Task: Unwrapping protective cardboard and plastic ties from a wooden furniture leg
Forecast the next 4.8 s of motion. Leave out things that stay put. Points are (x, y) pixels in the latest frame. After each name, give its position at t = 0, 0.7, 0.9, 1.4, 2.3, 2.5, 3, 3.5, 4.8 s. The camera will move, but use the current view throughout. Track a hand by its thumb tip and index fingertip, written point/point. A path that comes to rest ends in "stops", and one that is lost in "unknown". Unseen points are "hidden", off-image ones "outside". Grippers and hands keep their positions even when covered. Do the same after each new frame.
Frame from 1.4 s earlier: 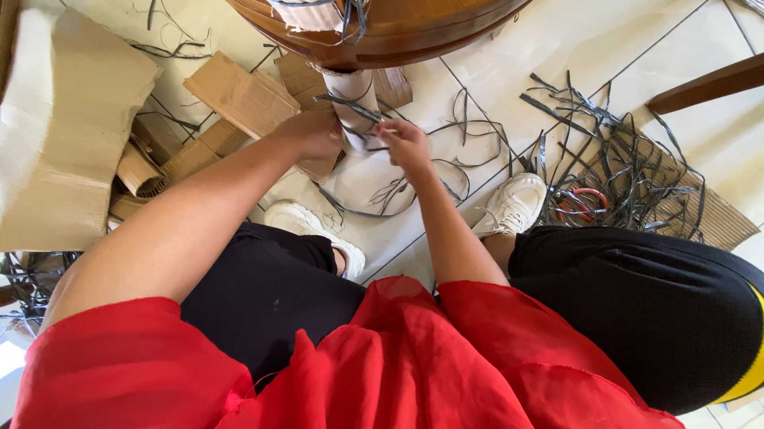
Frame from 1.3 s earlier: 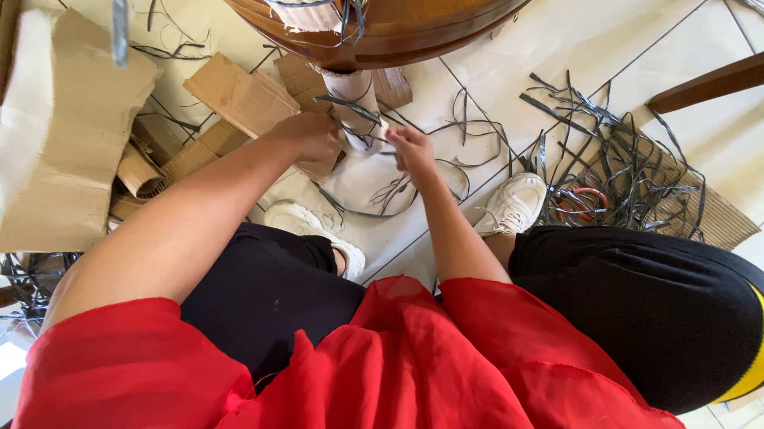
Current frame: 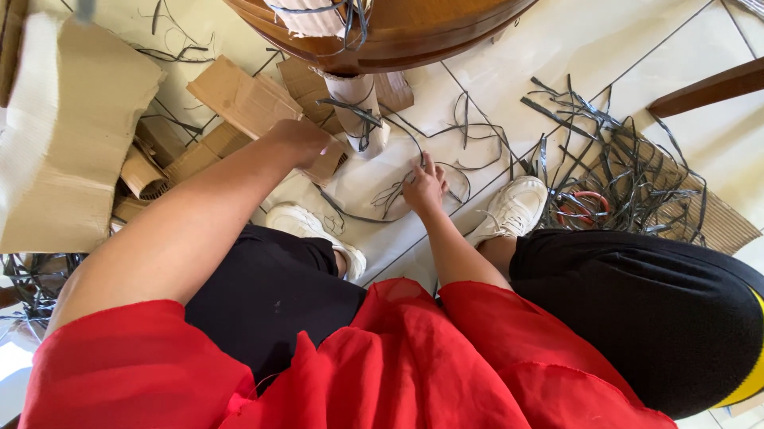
long black plastic tie strip: (460, 173) (440, 167) (444, 166) (432, 157) (412, 76) (382, 94) (356, 108) (357, 114) (355, 120)
left hand: (315, 151)/(317, 154) (312, 149)/(316, 152) (311, 149)/(315, 151) (311, 152)/(317, 150) (309, 116)/(308, 82) (328, 117)/(321, 88) (329, 139)/(323, 119) (331, 138)/(332, 114) (328, 147)/(333, 118)
right hand: (410, 184)/(411, 163) (407, 165)/(407, 166) (424, 176)/(421, 169) (436, 168)/(437, 137) (407, 94)/(404, 86) (389, 106)/(380, 92) (384, 114)/(369, 95) (382, 134)/(364, 92) (379, 135)/(373, 100)

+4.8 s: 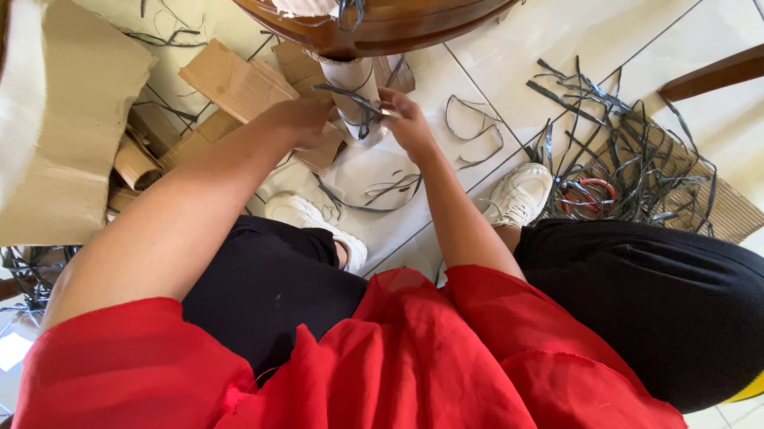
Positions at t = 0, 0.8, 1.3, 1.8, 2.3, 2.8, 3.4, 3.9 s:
long black plastic tie strip: (356, 110) (357, 119) (359, 120) (360, 116) (353, 93) (320, 79) (342, 79) (329, 97)
left hand: (328, 137)/(333, 107) (312, 128)/(330, 118) (318, 132)/(332, 123) (318, 124)/(326, 118) (326, 103)/(335, 98) (338, 116)/(333, 108) (319, 113)/(324, 98) (312, 118)/(317, 117)
right hand: (381, 125)/(374, 89) (385, 128)/(385, 109) (387, 131)/(386, 112) (388, 114)/(389, 109) (381, 82)/(370, 70) (394, 104)/(384, 100) (380, 106)/(367, 90) (383, 108)/(372, 94)

